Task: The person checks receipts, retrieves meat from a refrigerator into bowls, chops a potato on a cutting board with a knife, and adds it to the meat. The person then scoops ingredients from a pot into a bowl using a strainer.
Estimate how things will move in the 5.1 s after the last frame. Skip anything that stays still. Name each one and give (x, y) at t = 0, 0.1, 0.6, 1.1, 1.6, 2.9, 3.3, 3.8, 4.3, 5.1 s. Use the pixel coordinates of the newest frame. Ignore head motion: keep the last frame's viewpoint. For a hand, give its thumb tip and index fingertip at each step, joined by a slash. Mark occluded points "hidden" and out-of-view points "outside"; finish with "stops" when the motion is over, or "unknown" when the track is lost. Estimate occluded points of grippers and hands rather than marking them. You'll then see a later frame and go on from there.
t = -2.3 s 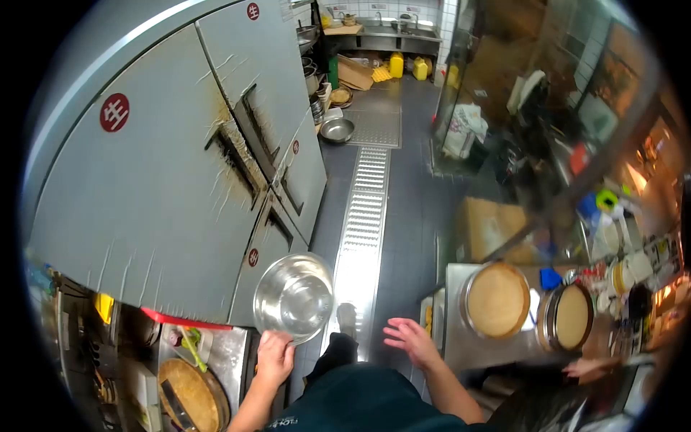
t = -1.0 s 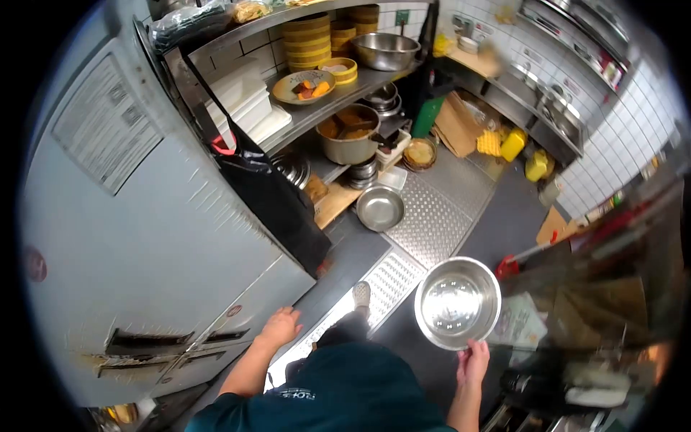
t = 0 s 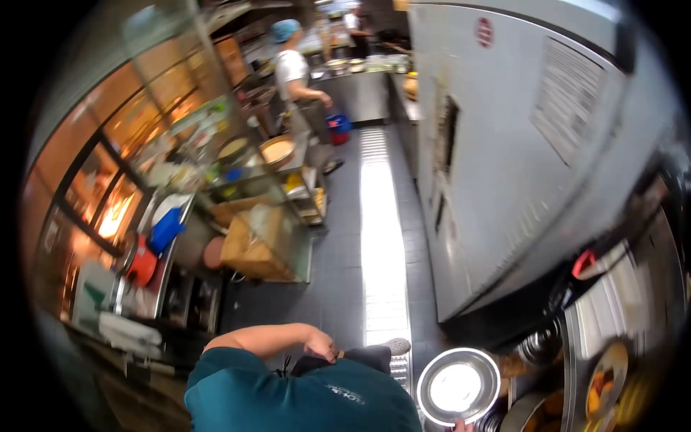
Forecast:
stainless steel mixing bowl: (459, 387) (445, 366) (358, 244) (350, 166) (368, 77) hidden hidden hidden hidden hidden
left hand: (333, 361)/(334, 361) (322, 369)/(320, 370) (294, 318)/(293, 325) (307, 224)/(308, 224) (328, 146)/(325, 150) (308, 79)/(306, 81) (283, 83)/(281, 84) (267, 82)/(265, 84) (270, 73)/(269, 75) (262, 55)/(262, 56)
right hand: (460, 420)/(462, 414) (455, 404)/(457, 397) (388, 275)/(389, 277) (378, 189)/(378, 187) (386, 103)/(387, 103) (359, 83)/(360, 83) (308, 72)/(308, 71) (279, 76)/(279, 75) (284, 70)/(284, 70) (301, 59)/(303, 57)

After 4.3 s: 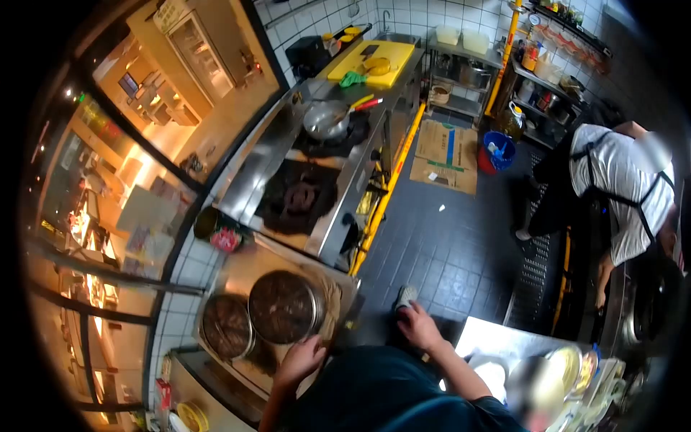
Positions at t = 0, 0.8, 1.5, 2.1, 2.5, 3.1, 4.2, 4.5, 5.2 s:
long-handled wire strainer: hidden (353, 2) (353, 2) (352, 3) (354, 7) outside (387, 70) (388, 119) (454, 366)
left hand: (323, 350)/(319, 339) (334, 51)/(331, 50) (380, 52)/(377, 52) (398, 45)/(395, 46) (402, 47)/(398, 48) (400, 38)/(397, 40) (434, 82)/(427, 86) (451, 122)/(449, 131) (475, 290)/(470, 285)
right hand: (402, 324)/(404, 310) (488, 153)/(493, 146) (409, 40)/(406, 36) outside outside outside (425, 83)/(421, 92) (450, 115)/(454, 126) (360, 269)/(349, 300)

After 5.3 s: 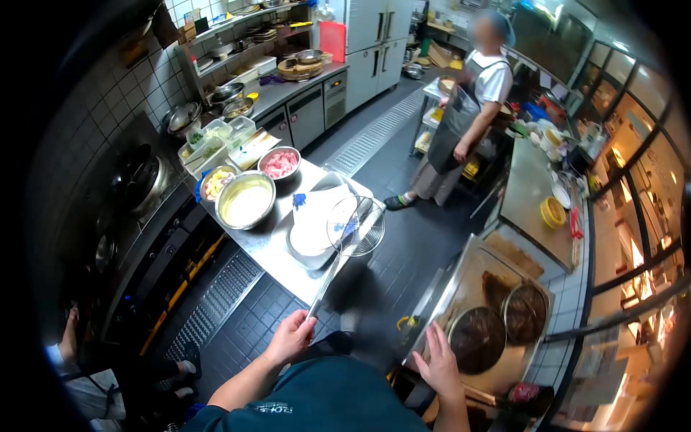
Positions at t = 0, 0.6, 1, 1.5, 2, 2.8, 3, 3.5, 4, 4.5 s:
long-handled wire strainer: (341, 251) (341, 144) (376, 113) (387, 89) (351, 68) (308, 58) (304, 52) (291, 46) stops
left hand: (314, 318)/(317, 322) (345, 199)/(342, 200) (396, 149)/(392, 153) (403, 116)/(401, 118) (362, 82)/(361, 84) (330, 63)/(330, 65) (327, 56)/(326, 59) (305, 52)/(303, 55) stops
right hand: (416, 354)/(430, 328) (423, 212)/(421, 190) (456, 149)/(450, 135) (446, 115)/(441, 104) (405, 80)/(401, 73) (325, 53)/(325, 60) (320, 55)/(320, 59) (331, 49)/(330, 50) stops

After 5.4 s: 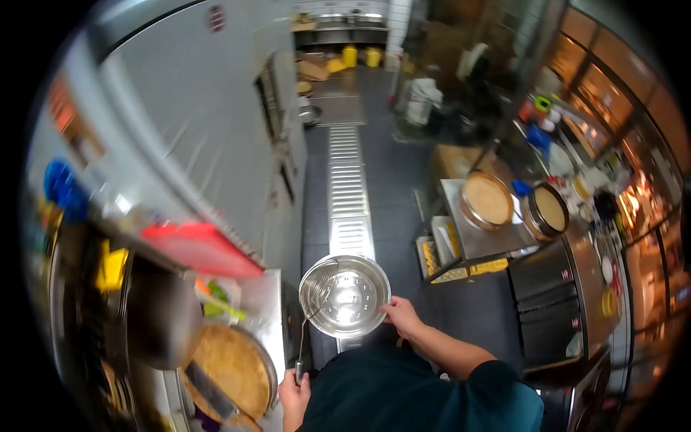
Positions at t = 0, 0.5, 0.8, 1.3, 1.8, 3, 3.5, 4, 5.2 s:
stainless steel mixing bowl: (345, 296) (425, 192) (417, 159) (398, 98) (375, 61) (326, 40) (323, 41) (314, 43) (304, 43)
long-handled wire strainer: (309, 313) (365, 171) (353, 138) (340, 65) (318, 52) (283, 57) (280, 61) stops
left hand: (305, 374)/(298, 376) (365, 221)/(358, 224) (351, 173)/(347, 174) (346, 79)/(346, 81) (330, 61)/(328, 62) (283, 58)/(281, 60) (279, 61)/(277, 64) (276, 63)/(273, 66) (273, 62)/(273, 66)
right hand: (379, 305)/(377, 305) (444, 215)/(445, 215) (434, 179)/(434, 177) (411, 111)/(412, 110) (390, 68)/(389, 68) (339, 41)/(338, 41) (335, 42)/(334, 43) (327, 43)/(326, 43) (315, 45)/(316, 45)

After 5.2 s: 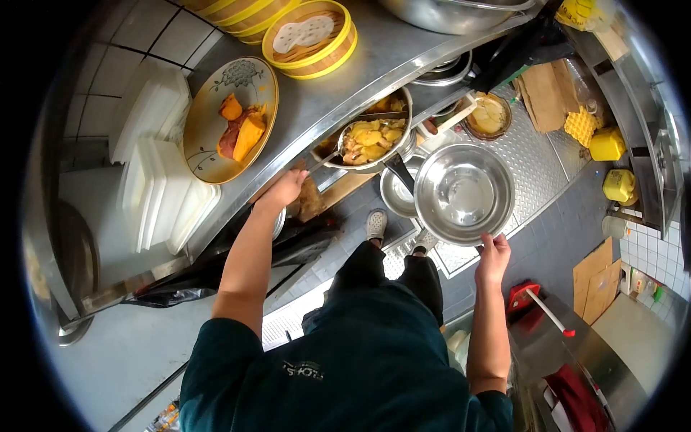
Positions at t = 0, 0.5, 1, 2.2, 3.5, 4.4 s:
stainless steel mixing bowl: (464, 194) (456, 169) (451, 159) (441, 161) (480, 206) (456, 177)
long-handled wire strainer: (345, 149) (341, 150) (339, 148) (406, 161) (357, 149) (350, 150)
left hand: (307, 171)/(300, 180) (299, 179)/(294, 182) (300, 183)/(298, 186) (364, 222)/(358, 211) (334, 165)/(331, 165) (306, 180)/(308, 173)
right hand: (484, 231)/(483, 233) (479, 203)/(477, 204) (475, 191)/(473, 193) (463, 194)/(461, 197) (490, 248)/(492, 242) (476, 214)/(476, 211)

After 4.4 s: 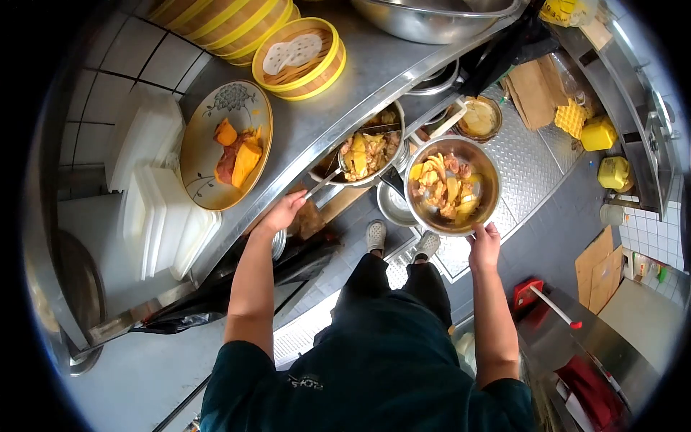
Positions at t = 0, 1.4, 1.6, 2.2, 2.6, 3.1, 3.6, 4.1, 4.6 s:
stainless steel mixing bowl: (452, 186) (454, 174) (459, 175) (462, 192) (468, 192) (472, 205) (467, 198) (452, 185) (442, 177)
long-handled wire strainer: (345, 166) (427, 171) (447, 180) (443, 185) (358, 165) (354, 164) (358, 167) (344, 167) (343, 163)
left hand: (305, 200)/(306, 192) (381, 223)/(378, 206) (394, 245)/(407, 219) (378, 256)/(391, 236) (324, 230)/(330, 204) (326, 190)/(326, 185) (332, 187)/(333, 179) (306, 205)/(309, 197) (304, 217)/(308, 206)
right hand: (475, 220)/(474, 218) (475, 204)/(473, 201) (479, 207)/(477, 203) (480, 228)/(481, 223) (484, 229)/(486, 224) (487, 245)/(489, 240) (485, 238)/(487, 231) (473, 221)/(472, 214) (464, 210)/(463, 205)

